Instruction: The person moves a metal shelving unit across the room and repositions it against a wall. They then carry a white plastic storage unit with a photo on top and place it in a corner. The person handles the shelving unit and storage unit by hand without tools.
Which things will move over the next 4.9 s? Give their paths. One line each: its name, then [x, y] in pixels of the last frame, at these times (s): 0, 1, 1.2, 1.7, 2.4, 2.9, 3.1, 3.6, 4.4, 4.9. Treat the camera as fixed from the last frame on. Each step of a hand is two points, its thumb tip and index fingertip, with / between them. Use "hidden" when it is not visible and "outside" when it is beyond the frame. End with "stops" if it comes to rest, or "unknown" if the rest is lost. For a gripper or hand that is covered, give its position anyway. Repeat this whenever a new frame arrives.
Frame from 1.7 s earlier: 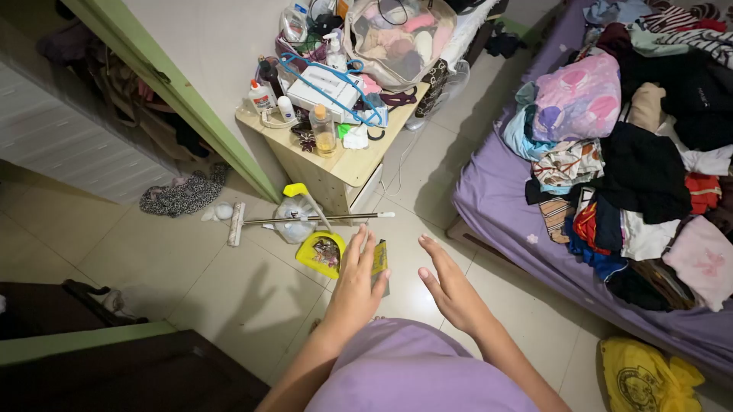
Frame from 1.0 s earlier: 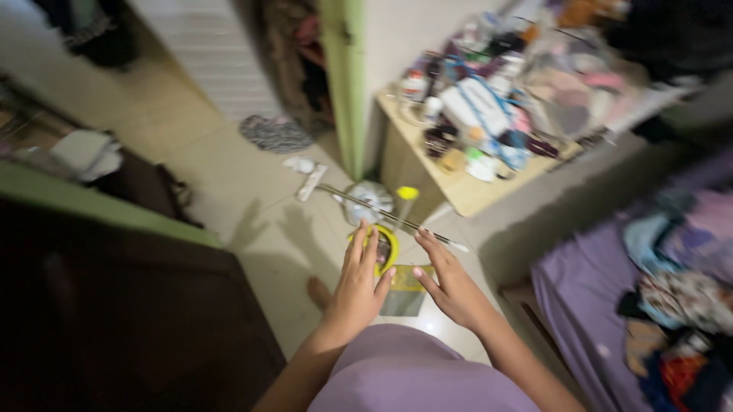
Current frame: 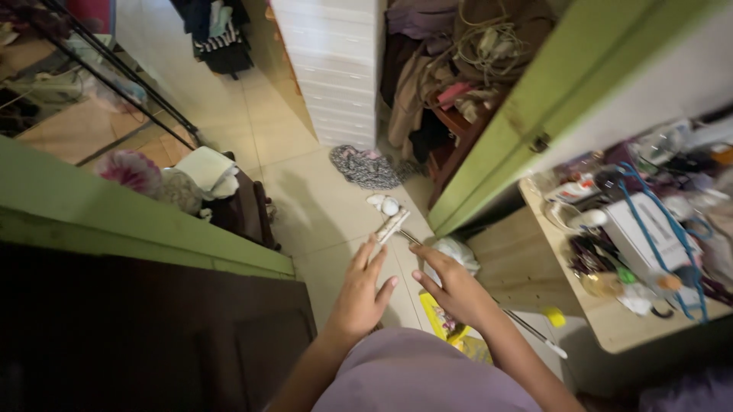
dark red patterned packet: hidden hidden hidden [41, 13] [41, 13] [63, 19] [99, 15] [161, 85] [169, 192] [169, 192]
left hand: [397, 278]/[384, 243] [269, 98]/[245, 90] [237, 77]/[225, 72] outside outside outside/[47, 16] outside [136, 54]/[133, 61] [78, 5]/[71, 9] [39, 13]/outside
right hand: [415, 275]/[413, 247] [282, 76]/[275, 71] [234, 48]/[229, 48] [174, 3]/[178, 7] outside outside outside [102, 5]/[98, 15] [70, 18]/[60, 20] outside

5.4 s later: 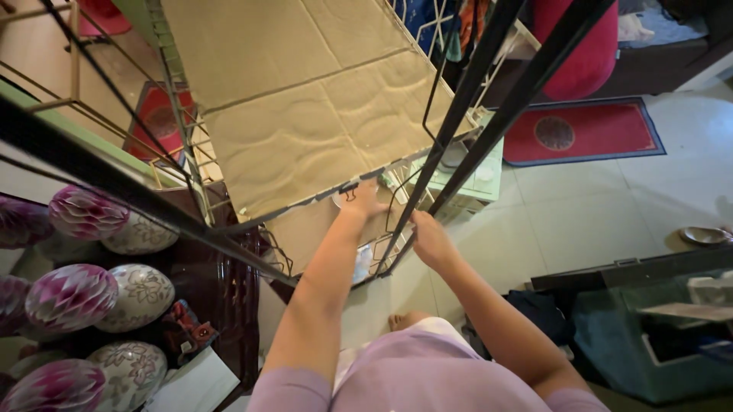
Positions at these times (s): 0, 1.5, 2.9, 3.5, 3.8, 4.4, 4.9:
white holder with toothbrushes and toothpaste: [349, 195] [340, 227] [209, 342] [201, 277] [190, 281] [192, 288] [192, 288]
left hand: [394, 211]/[378, 168] [361, 214]/[358, 207] [210, 315]/[206, 319] [202, 273]/[184, 276] [187, 287]/[181, 284] [217, 239]/[194, 224] [296, 182]/[287, 150]
right hand: [422, 236]/[409, 219] [383, 267]/[372, 266] [231, 337]/[220, 330] [213, 284]/[221, 270] [205, 284]/[209, 282] [310, 338]/[299, 343] [344, 208]/[344, 205]

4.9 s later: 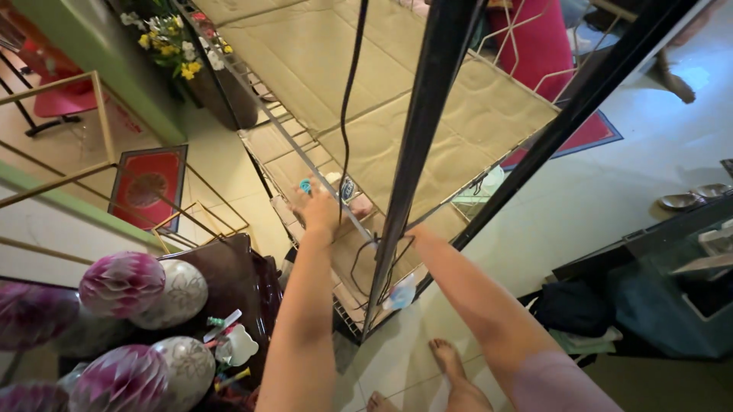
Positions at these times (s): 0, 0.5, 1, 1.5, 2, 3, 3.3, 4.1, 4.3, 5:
white plastic pouch with blue label: [340, 188] [344, 198] [348, 208] [352, 218] [352, 211] [270, 388] [255, 387] [232, 396] [226, 398] [226, 398]
round pink container: [360, 206] [360, 206] [360, 206] [360, 206] [375, 233] hidden hidden hidden hidden hidden
round cream lid: hidden hidden hidden hidden hidden [404, 393] [352, 410] [241, 354] stops
black comb: hidden hidden hidden hidden hidden [387, 371] [333, 399] hidden hidden hidden
left hand: [337, 208]/[325, 177] [353, 195]/[357, 192] [359, 213]/[351, 206] [358, 225]/[348, 215] [360, 213]/[351, 203] [274, 373]/[262, 380] [268, 383]/[240, 382] [251, 386]/[225, 375] [265, 375]/[252, 360] [417, 339]/[389, 318]
right hand: [383, 225]/[382, 223] [371, 200]/[371, 197] [370, 219]/[371, 215] [376, 229]/[377, 225] [391, 217]/[393, 211] [395, 384]/[393, 386] [342, 399]/[348, 400] [258, 360]/[247, 344] [282, 365]/[272, 354] [405, 300]/[409, 300]

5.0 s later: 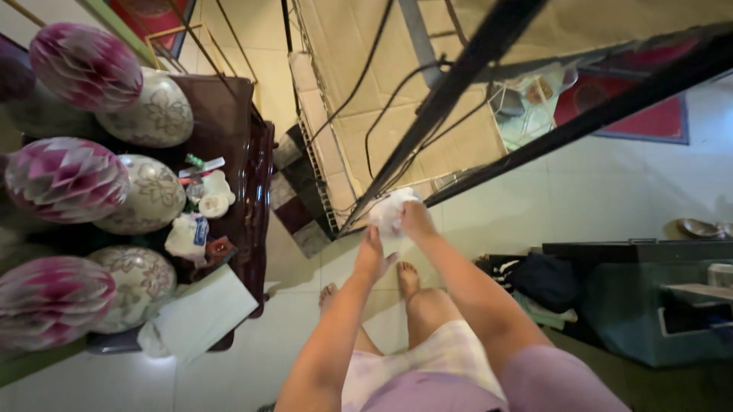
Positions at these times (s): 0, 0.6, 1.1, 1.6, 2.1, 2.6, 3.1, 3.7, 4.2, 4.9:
black metal shelving unit with cardboard-lined shelves: [458, 92] [458, 92] [458, 92] [458, 92] [458, 92] [430, 21] [412, 73] [440, 134] [458, 179] [458, 292]
crumpled white plastic bag: [392, 213] [308, 253] [282, 234] stops
left hand: [396, 253]/[376, 224] [324, 260]/[308, 239] [295, 246]/[296, 243] [215, 262]/[201, 258] [305, 237]/[304, 232] [458, 124]/[432, 107] [397, 213]/[397, 214] [332, 335]/[347, 326] [269, 368]/[292, 364] outside
right hand: [398, 214]/[402, 215] [425, 208]/[419, 202] [357, 265]/[357, 262] [188, 252]/[190, 232] [423, 233]/[423, 216] [723, 56]/[695, 54] [706, 122]/[673, 137] [690, 318]/[639, 327] outside outside

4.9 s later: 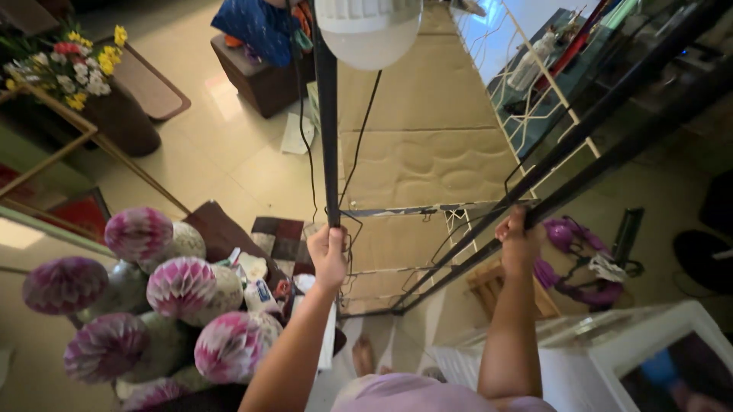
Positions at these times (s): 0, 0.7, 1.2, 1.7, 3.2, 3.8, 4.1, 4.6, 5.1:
black metal shelving unit with cardboard-lined shelves: [418, 183] [445, 261] [509, 293] [487, 359] outside outside outside outside hidden
left hand: [334, 227]/[346, 238] [330, 276]/[344, 289] [395, 307]/[399, 321] [358, 402]/[367, 406] outside outside outside outside outside
right hand: [518, 206]/[508, 229] [547, 338]/[532, 339] [625, 383]/[598, 402] outside outside outside outside outside unknown

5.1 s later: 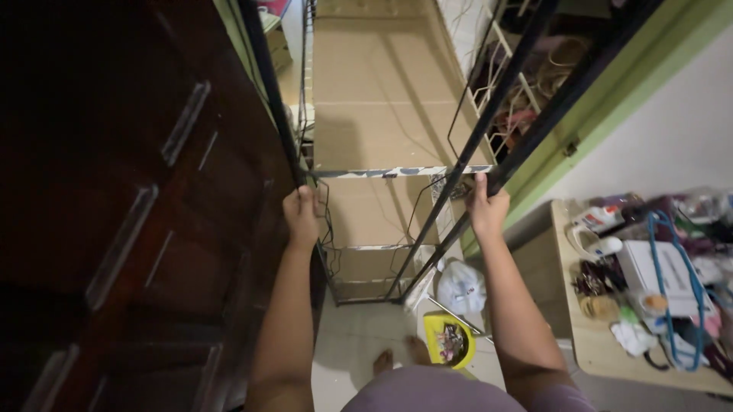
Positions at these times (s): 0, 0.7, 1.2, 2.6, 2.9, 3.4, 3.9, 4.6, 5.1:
black metal shelving unit with cardboard-lined shelves: [384, 143] [393, 221] [380, 277] outside outside outside outside outside hidden
left hand: [302, 187]/[313, 204] [300, 267]/[315, 281] [280, 334]/[299, 342] outside outside outside outside outside unknown
right hand: [481, 172]/[474, 192] [497, 237]/[493, 257] [501, 291]/[496, 309] outside outside outside outside outside outside

